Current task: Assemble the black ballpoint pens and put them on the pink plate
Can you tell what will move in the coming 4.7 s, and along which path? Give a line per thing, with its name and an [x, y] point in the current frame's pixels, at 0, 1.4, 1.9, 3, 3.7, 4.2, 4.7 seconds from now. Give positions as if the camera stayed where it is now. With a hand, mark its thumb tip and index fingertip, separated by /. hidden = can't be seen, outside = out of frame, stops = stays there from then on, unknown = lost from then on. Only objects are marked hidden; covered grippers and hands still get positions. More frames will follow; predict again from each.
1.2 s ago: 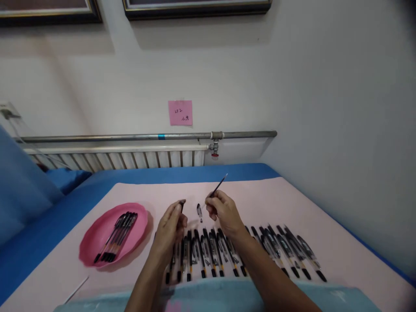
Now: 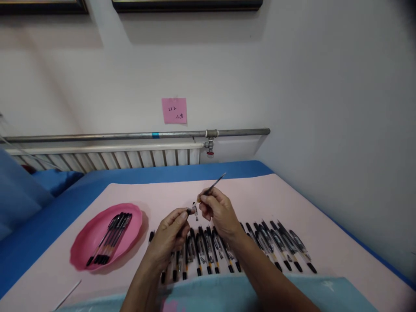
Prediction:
black and clear pen barrel: [188, 212] [184, 216] [177, 213] [187, 213] stops
thin black ink refill: [211, 189] [190, 203] [181, 203] hidden hidden hidden hidden
small silver pen tip: [197, 218] [197, 218] hidden [190, 204] [189, 205] stops
left hand: [186, 212]/[191, 211] [183, 211]/[189, 213] [179, 209]/[184, 209] [187, 212]/[192, 214] [186, 213]/[191, 218] stops
right hand: [201, 197]/[201, 197] [202, 194]/[200, 190] [199, 214]/[198, 216] [193, 200]/[190, 197] [190, 207]/[190, 206] [188, 209]/[191, 211] [188, 206]/[185, 205]

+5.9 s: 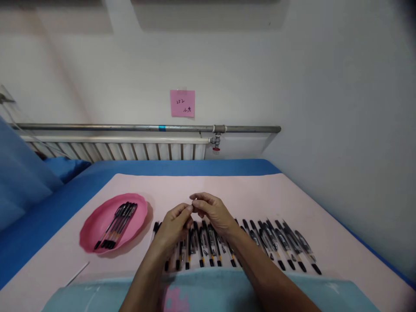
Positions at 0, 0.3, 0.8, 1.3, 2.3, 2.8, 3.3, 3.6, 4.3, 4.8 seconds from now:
black and clear pen barrel: [190, 207] [192, 206] [192, 205] [186, 205] [187, 209] [126, 203] hidden hidden hidden hidden
clear pen cap with black clip: hidden hidden hidden [199, 203] [194, 201] [132, 195] hidden hidden hidden hidden
left hand: [193, 205]/[196, 214] [193, 205]/[196, 214] [193, 207]/[197, 211] [187, 205]/[190, 210] [192, 207]/[192, 206] [129, 202]/[130, 202] unknown
right hand: [195, 201]/[192, 201] [196, 200]/[193, 200] [195, 200]/[193, 202] [201, 206]/[197, 206] [193, 204]/[196, 201] [195, 200]/[195, 199] [196, 200]/[194, 200] [200, 201]/[196, 200] outside outside

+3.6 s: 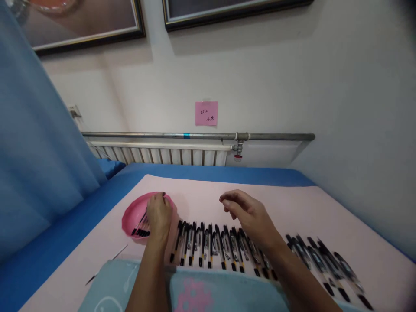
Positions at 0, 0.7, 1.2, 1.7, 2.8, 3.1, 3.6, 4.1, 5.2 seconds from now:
black and clear pen barrel: [176, 241] [176, 241] [176, 241] [176, 241] [179, 231] [176, 225] [223, 210] [212, 216] [218, 229]
thin black ink refill: hidden hidden hidden hidden hidden hidden [227, 206] [246, 211] [254, 211]
left hand: [164, 197]/[165, 194] [176, 277]/[179, 272] [166, 308]/[170, 291] [166, 304]/[171, 290] [180, 239]/[176, 236] [178, 236]/[176, 231] [228, 222]/[223, 216] [212, 218]/[214, 214] [220, 230]/[221, 224]
right hand: [226, 202]/[222, 201] outside outside outside outside outside [224, 216]/[227, 221] [239, 210]/[235, 215] [251, 207]/[247, 212]

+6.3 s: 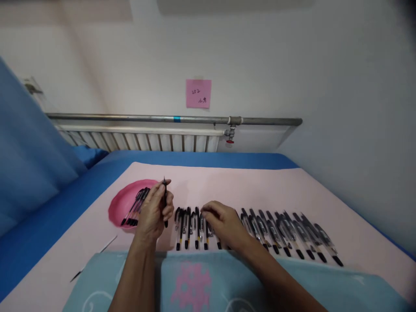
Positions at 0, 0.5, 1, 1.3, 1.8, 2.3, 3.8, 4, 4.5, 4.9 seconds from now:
black and clear pen barrel: [165, 201] [153, 201] [154, 201] [155, 201] [155, 203] [160, 193] [179, 197] stops
thin black ink refill: [164, 180] [150, 179] [151, 179] [153, 180] [155, 180] [163, 181] hidden hidden hidden hidden
small silver pen tip: hidden hidden hidden hidden hidden [172, 204] [182, 191] stops
left hand: [164, 186]/[168, 181] [152, 185]/[157, 180] [152, 184]/[157, 180] [153, 185]/[159, 180] [155, 185]/[160, 182] [161, 187]/[166, 182] [183, 196]/[185, 203] stops
right hand: [205, 211]/[200, 214] [183, 211]/[180, 213] [177, 220]/[174, 222] [173, 226]/[173, 226] [170, 231]/[171, 230] [174, 211]/[170, 211] [184, 189]/[180, 188] [183, 189]/[182, 191] stops

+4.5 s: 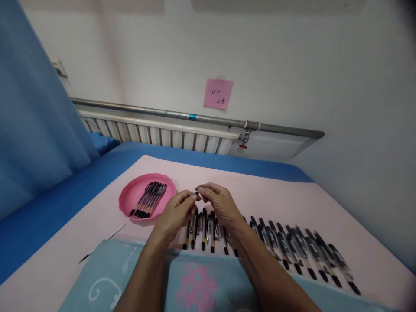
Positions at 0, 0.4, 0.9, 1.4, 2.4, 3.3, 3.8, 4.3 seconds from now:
black and clear pen barrel: [195, 196] [194, 196] [195, 197] [194, 195] [173, 187] [187, 194] [186, 201] [180, 196]
small silver pen tip: [198, 192] [197, 192] [196, 192] [196, 191] [176, 179] [193, 191] hidden hidden
clear pen cap with black clip: hidden hidden hidden hidden [179, 211] [199, 188] [197, 195] [187, 188]
left hand: [198, 195]/[198, 202] [198, 194]/[196, 202] [198, 194]/[197, 201] [198, 194]/[197, 201] [176, 185]/[178, 193] [189, 196]/[191, 190] [191, 204]/[193, 200] [182, 193]/[183, 194]
right hand: [200, 188]/[197, 189] [199, 189]/[196, 190] [199, 189]/[196, 189] [199, 190]/[196, 190] [180, 214]/[177, 214] [204, 187]/[201, 185] [198, 196]/[194, 190] [194, 189]/[194, 184]

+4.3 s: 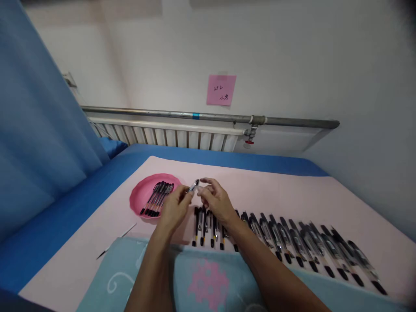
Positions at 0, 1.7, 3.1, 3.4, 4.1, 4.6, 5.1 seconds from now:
black and clear pen barrel: [195, 226] [191, 208] [212, 190] [214, 191] [212, 192] [201, 190] [197, 190]
thin black ink refill: hidden hidden [230, 178] [223, 179] [208, 184] [192, 178] [191, 177]
left hand: [189, 192]/[190, 193] [188, 217]/[188, 217] [205, 191]/[206, 189] [206, 193]/[208, 192] [206, 194]/[206, 197] [194, 186]/[195, 186] [192, 186]/[194, 187]
right hand: [201, 187]/[200, 182] [206, 195]/[201, 194] [233, 173]/[232, 176] [230, 173]/[228, 176] [208, 187]/[204, 190] [204, 208]/[198, 208] [199, 223]/[194, 224]

